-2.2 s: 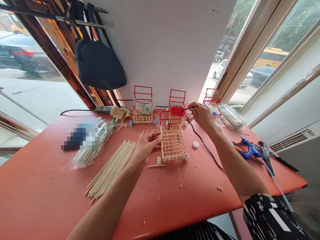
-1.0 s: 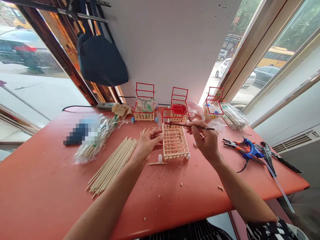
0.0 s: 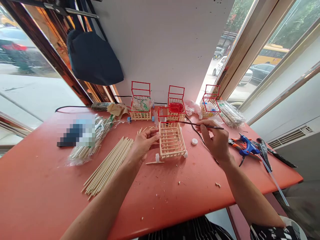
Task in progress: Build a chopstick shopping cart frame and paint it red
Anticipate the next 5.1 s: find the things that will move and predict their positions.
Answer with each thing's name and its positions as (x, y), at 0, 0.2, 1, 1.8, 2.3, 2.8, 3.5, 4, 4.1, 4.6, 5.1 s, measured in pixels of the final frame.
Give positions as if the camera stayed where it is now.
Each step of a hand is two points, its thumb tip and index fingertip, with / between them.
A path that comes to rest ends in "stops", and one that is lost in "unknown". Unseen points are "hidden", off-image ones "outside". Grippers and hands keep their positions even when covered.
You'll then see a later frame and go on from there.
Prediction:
thin dark paintbrush: (196, 124) (195, 124) (196, 124) (193, 133) (201, 125) (201, 127) (199, 124) (199, 124) (200, 125) (206, 134) (208, 133)
right hand: (202, 125)/(197, 125) (201, 125)/(196, 125) (200, 125)/(195, 125) (194, 134)/(187, 134) (201, 126)/(198, 126) (202, 127)/(198, 128) (200, 123)/(196, 126) (199, 124)/(196, 127) (200, 125)/(196, 128) (207, 133)/(202, 136) (210, 133)/(205, 135)

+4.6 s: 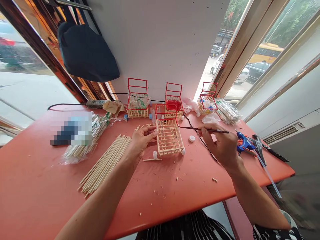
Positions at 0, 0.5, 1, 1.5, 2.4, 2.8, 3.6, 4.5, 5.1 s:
thin dark paintbrush: (203, 129) (205, 129) (207, 136) (208, 134) (218, 141) (215, 128) (208, 120) (202, 122) (202, 122)
right hand: (204, 129)/(199, 131) (207, 129)/(202, 130) (207, 135)/(202, 137) (208, 134)/(204, 134) (215, 139)/(210, 142) (217, 123)/(213, 129) (209, 110)/(210, 118) (209, 110)/(207, 117) (210, 111)/(206, 118)

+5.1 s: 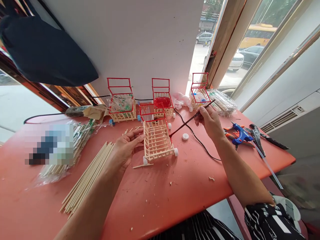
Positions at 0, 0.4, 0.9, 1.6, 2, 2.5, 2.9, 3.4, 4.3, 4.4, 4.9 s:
thin dark paintbrush: (193, 118) (194, 114) (199, 119) (194, 124) (194, 125) (200, 123) (205, 126) (209, 127) (212, 135) (206, 137) (213, 133)
right hand: (199, 105)/(197, 113) (203, 105)/(199, 113) (207, 106)/(204, 115) (202, 109)/(199, 118) (201, 110)/(199, 118) (205, 112)/(203, 121) (205, 121)/(203, 128) (211, 122)/(206, 129) (209, 133)/(204, 138) (203, 134)/(200, 140) (209, 129)/(206, 136)

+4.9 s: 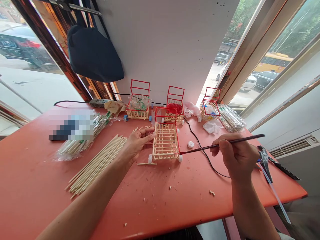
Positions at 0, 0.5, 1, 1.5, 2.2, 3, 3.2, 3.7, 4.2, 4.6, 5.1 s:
thin dark paintbrush: (222, 144) (218, 144) (235, 118) (191, 100) (191, 99) (200, 145) (191, 150) (196, 151) (213, 152) (205, 154) (208, 154)
right hand: (218, 140)/(214, 145) (217, 139)/(213, 145) (240, 112)/(234, 117) (190, 95)/(190, 100) (192, 96)/(191, 99) (209, 137)/(205, 143) (197, 145)/(192, 150) (200, 146)/(195, 151) (217, 148)/(212, 152) (209, 149)/(202, 153) (211, 150)/(206, 154)

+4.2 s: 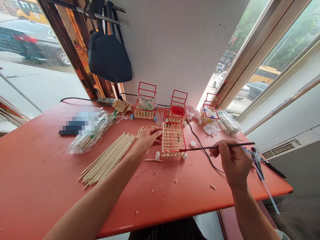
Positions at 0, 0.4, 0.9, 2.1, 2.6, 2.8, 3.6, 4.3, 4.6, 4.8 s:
thin dark paintbrush: (217, 147) (211, 148) (213, 148) (225, 148) (226, 147) (225, 146) (213, 146) (204, 143) (198, 142) (195, 139)
right hand: (220, 143)/(216, 147) (214, 144)/(209, 147) (216, 145)/(211, 148) (228, 144)/(223, 148) (227, 144)/(223, 148) (227, 143)/(223, 146) (216, 142)/(211, 145) (207, 139)/(203, 143) (201, 136)/(197, 141) (200, 134)/(196, 139)

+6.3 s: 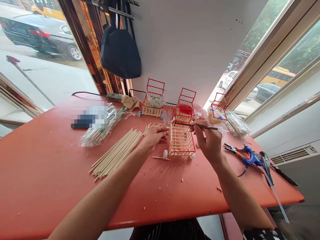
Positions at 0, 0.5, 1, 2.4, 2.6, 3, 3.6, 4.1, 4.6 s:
thin dark paintbrush: (195, 125) (193, 125) (194, 125) (194, 116) (195, 113) (224, 100) (201, 103) (203, 105) (222, 110)
right hand: (196, 126)/(190, 127) (194, 126)/(189, 128) (195, 126)/(189, 127) (197, 108)/(196, 115) (198, 106)/(196, 113) (230, 96)/(225, 101) (202, 100)/(200, 103) (205, 103)/(202, 105) (229, 104)/(222, 108)

